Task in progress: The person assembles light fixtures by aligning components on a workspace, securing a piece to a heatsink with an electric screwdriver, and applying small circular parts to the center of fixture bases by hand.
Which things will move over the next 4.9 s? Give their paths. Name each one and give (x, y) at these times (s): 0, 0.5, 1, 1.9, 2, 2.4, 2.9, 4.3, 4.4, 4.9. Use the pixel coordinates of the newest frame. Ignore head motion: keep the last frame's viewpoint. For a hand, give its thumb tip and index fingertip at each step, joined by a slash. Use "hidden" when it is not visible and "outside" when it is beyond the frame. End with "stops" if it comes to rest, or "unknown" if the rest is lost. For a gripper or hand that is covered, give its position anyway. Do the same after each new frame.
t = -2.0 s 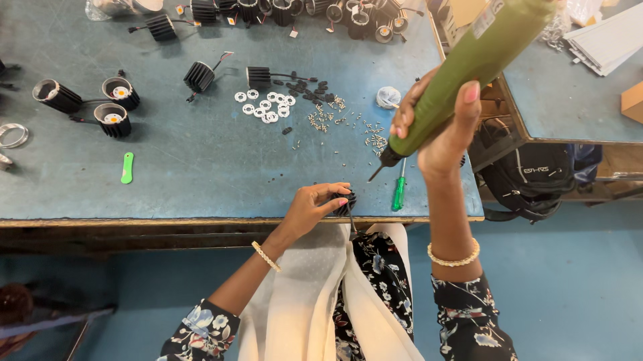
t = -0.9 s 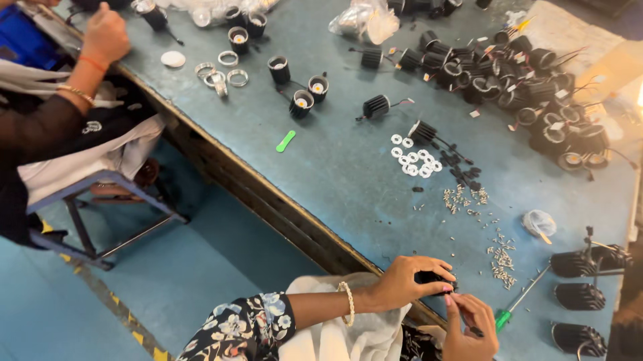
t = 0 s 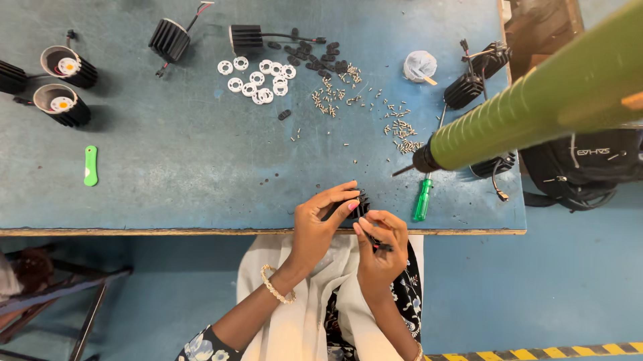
green electric screwdriver: (548, 100) (548, 100) (548, 100) (548, 100) (548, 100) (548, 100) (548, 100) (548, 100) (548, 100) (591, 85)
left hand: (351, 204)/(356, 193) (352, 203)/(357, 194) (354, 204)/(359, 194) (356, 212)/(360, 205) (356, 211)/(360, 203) (356, 209)/(359, 203) (360, 209)/(361, 205) (356, 205)/(361, 197) stops
right hand: (356, 227)/(363, 223) (356, 224)/(363, 224) (354, 224)/(363, 225) (362, 229)/(366, 226) (368, 236)/(367, 225) (355, 222)/(373, 200) (357, 224)/(374, 203) (365, 220)/(375, 199) (418, 200)/(417, 191) outside/(611, 45)

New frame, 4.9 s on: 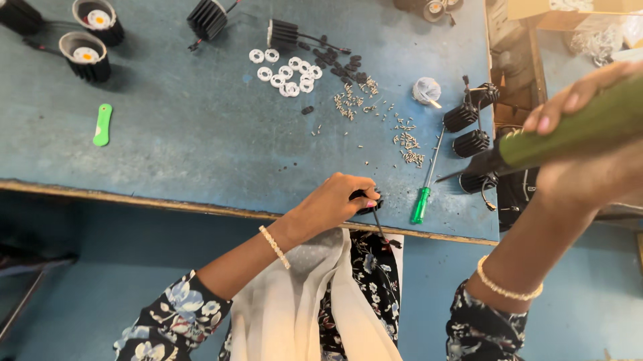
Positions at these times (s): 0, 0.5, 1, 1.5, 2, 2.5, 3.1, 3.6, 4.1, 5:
green electric screwdriver: (583, 125) (541, 162) (532, 157) (531, 153) (537, 149) (568, 159) (586, 148) (570, 146) (572, 151) (619, 48)
green-handled manual screwdriver: (428, 183) (428, 183) (428, 183) (428, 183) (428, 183) (428, 183) (428, 183) (428, 183) (428, 183) (568, 232)
left hand: (372, 203)/(373, 193) (373, 202)/(374, 195) (373, 202)/(375, 190) (369, 201)/(375, 189) (369, 199)/(374, 188) (368, 199)/(373, 189) (361, 197)/(366, 188) (360, 194)/(364, 193) (361, 194)/(364, 191) (366, 195)/(366, 192)
right hand: outside/(598, 99) (618, 191)/(528, 157) (584, 178)/(512, 148) (571, 169)/(499, 142) (560, 168)/(490, 144) outside/(540, 144) (642, 176)/(557, 136) (587, 166)/(547, 132) (567, 177)/(529, 138) (627, 254)/(633, 236)

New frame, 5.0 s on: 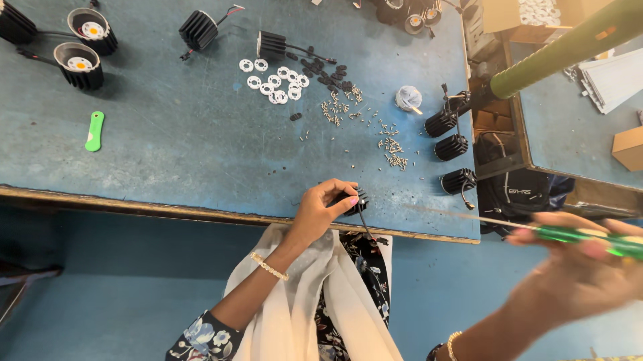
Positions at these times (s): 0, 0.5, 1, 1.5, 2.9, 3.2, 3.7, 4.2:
green-handled manual screwdriver: (537, 230) (436, 192) (433, 192) (432, 186) (417, 185) (418, 177) (448, 161) (445, 178)
left hand: (353, 200)/(353, 197) (352, 200)/(352, 197) (353, 200)/(353, 196) (353, 200)/(354, 197) (351, 199)/(347, 191) (351, 198)/(341, 188) (350, 197)/(344, 185) (360, 220)/(369, 187)
right hand: (587, 246)/(593, 231) (469, 187)/(498, 177) (466, 188)/(496, 180) (463, 169)/(484, 181) (448, 185)/(431, 170) (436, 173)/(439, 149) (430, 167)/(437, 149) (451, 180)/(437, 176)

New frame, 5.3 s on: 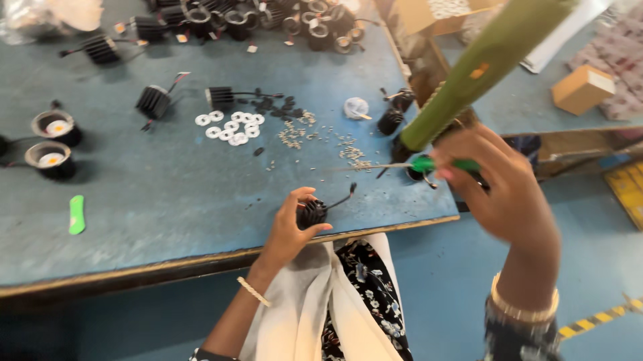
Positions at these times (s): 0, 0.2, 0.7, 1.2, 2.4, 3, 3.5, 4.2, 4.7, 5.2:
green electric screwdriver: (482, 65) (482, 65) (482, 65) (482, 65) (482, 65) (482, 65) (460, 49) (480, 121) (470, 117) (429, 132)
green-handled manual screwdriver: (410, 165) (392, 188) (346, 185) (338, 177) stops
black finned light fixture with cable: (310, 214) (307, 215) (315, 226) stops
left hand: (330, 229)/(312, 191) (326, 231)/(306, 189) (334, 243)/(317, 215) (327, 242)/(321, 220) (321, 232)/(317, 215) (300, 150)/(300, 148) (310, 136)/(304, 140) (327, 222)/(321, 208) (331, 222)/(322, 204) (315, 232)/(327, 211)
right hand: (440, 171)/(441, 160) (415, 201)/(418, 195) (364, 206)/(360, 202) (335, 228)/(331, 221) (335, 231)/(340, 222) (350, 211)/(355, 200) (451, 59)/(501, 25) (522, 160)/(439, 109) (518, 152)/(442, 113) (441, 160)/(399, 125)

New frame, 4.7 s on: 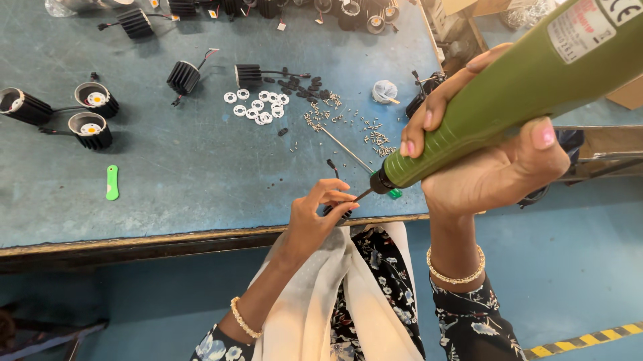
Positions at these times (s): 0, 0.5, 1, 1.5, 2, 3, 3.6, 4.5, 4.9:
green electric screwdriver: (502, 95) (455, 112) (437, 113) (421, 127) (422, 123) (443, 113) (419, 112) (455, 115) (452, 114)
left hand: (351, 204)/(344, 186) (336, 213)/(348, 192) (344, 226)/(339, 201) (344, 227)/(340, 202) (345, 227)/(339, 203) (347, 225)/(335, 194) stops
right hand: (553, 125)/(472, 87) (468, 136)/(425, 102) (445, 142)/(408, 106) (364, 139)/(404, 105) (365, 137)/(390, 111) (382, 129)/(405, 112) (364, 137)/(384, 111) (400, 129)/(424, 110) (397, 128)/(420, 109)

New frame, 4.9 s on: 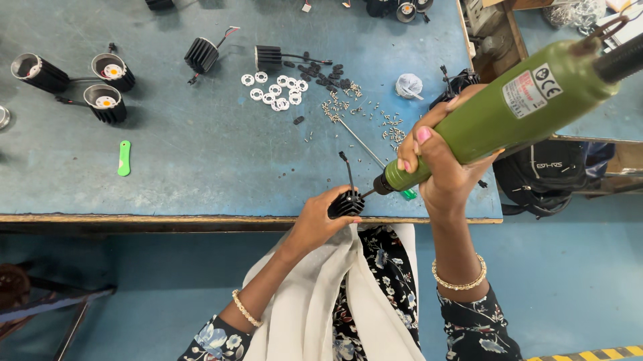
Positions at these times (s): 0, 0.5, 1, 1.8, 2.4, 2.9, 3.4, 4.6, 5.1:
green electric screwdriver: (489, 118) (472, 130) (466, 139) (515, 119) outside stops
black finned light fixture with cable: (346, 205) (346, 207) (346, 206) (306, 202) (56, 121) stops
black finned light fixture with cable: hidden hidden hidden hidden hidden hidden hidden outside (362, 198)
left hand: (361, 221)/(352, 189) (360, 223)/(353, 191) (360, 223)/(353, 190) (328, 214)/(319, 183) (87, 128)/(41, 107) (158, 82)/(121, 53) (246, 35)/(225, 13) outside (351, 203)/(334, 168)
right hand: (424, 128)/(452, 110) (404, 133)/(453, 112) (463, 168)/(448, 110) (584, 123)/(509, 83) (435, 174)/(454, 173) (363, 192)/(372, 182) (367, 185)/(372, 178) (369, 182)/(373, 176) (360, 224)/(364, 220)

